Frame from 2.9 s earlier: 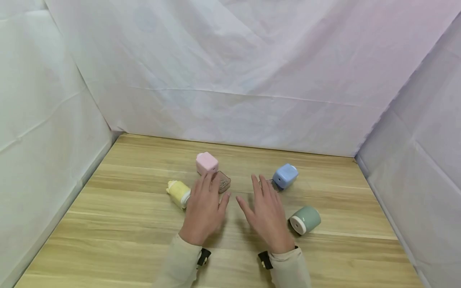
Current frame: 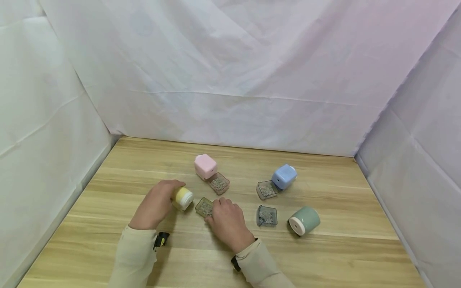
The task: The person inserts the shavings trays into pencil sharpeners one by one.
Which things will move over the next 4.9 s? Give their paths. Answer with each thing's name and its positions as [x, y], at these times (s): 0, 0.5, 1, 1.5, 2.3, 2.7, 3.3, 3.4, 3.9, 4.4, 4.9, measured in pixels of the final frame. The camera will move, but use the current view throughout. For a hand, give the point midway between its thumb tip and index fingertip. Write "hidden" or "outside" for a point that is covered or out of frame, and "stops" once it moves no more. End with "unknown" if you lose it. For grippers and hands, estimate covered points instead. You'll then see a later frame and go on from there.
yellowish clear shavings tray: [205, 208] [201, 208] [194, 208] [191, 207] [192, 206] [192, 208] [191, 207] [190, 207] [190, 207] [188, 207] [186, 207]
right hand: [211, 217] [207, 216] [199, 215] [194, 214] [192, 207] [191, 224] [188, 225] [188, 225] [188, 224] [186, 222] [185, 221]

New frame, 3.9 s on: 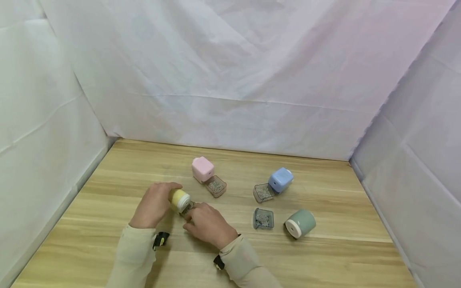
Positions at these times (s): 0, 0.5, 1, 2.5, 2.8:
left hand: [171, 196] [170, 197] [171, 196] [189, 164] [189, 163]
right hand: [184, 227] [183, 224] [182, 223] [217, 180] [219, 179]

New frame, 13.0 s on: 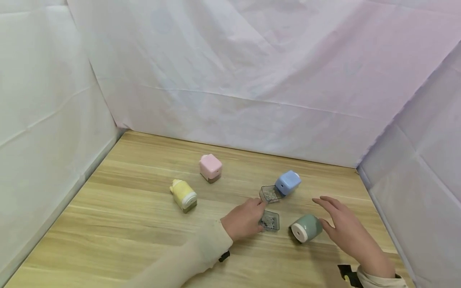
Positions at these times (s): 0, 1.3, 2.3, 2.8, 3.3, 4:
dark green-gray clear shavings tray: [270, 222] [270, 224] [273, 224] [278, 226] [285, 228] [288, 232]
left hand: [266, 219] [267, 224] [268, 225] [273, 228] [282, 231] [290, 231]
right hand: [317, 212] [314, 227] [311, 229] stops

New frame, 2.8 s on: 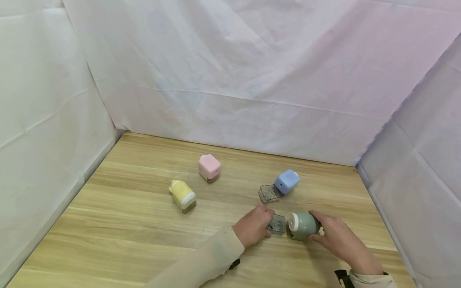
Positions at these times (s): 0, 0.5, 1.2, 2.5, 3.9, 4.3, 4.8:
dark green-gray clear shavings tray: [277, 225] [285, 227] [287, 231] [286, 227] [291, 232] stops
left hand: [273, 227] [282, 230] [289, 230] [276, 234] [286, 239] [286, 239] [276, 225]

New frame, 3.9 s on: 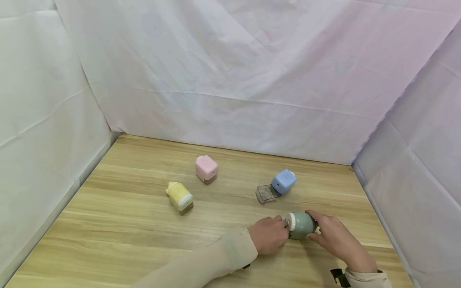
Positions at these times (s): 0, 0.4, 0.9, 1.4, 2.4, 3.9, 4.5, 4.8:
left hand: [283, 239] [284, 238] [274, 225] [267, 198] [265, 199] [265, 198] [266, 195] [267, 194]
right hand: [306, 227] [307, 226] [307, 221] [302, 197] [298, 182] [288, 179] stops

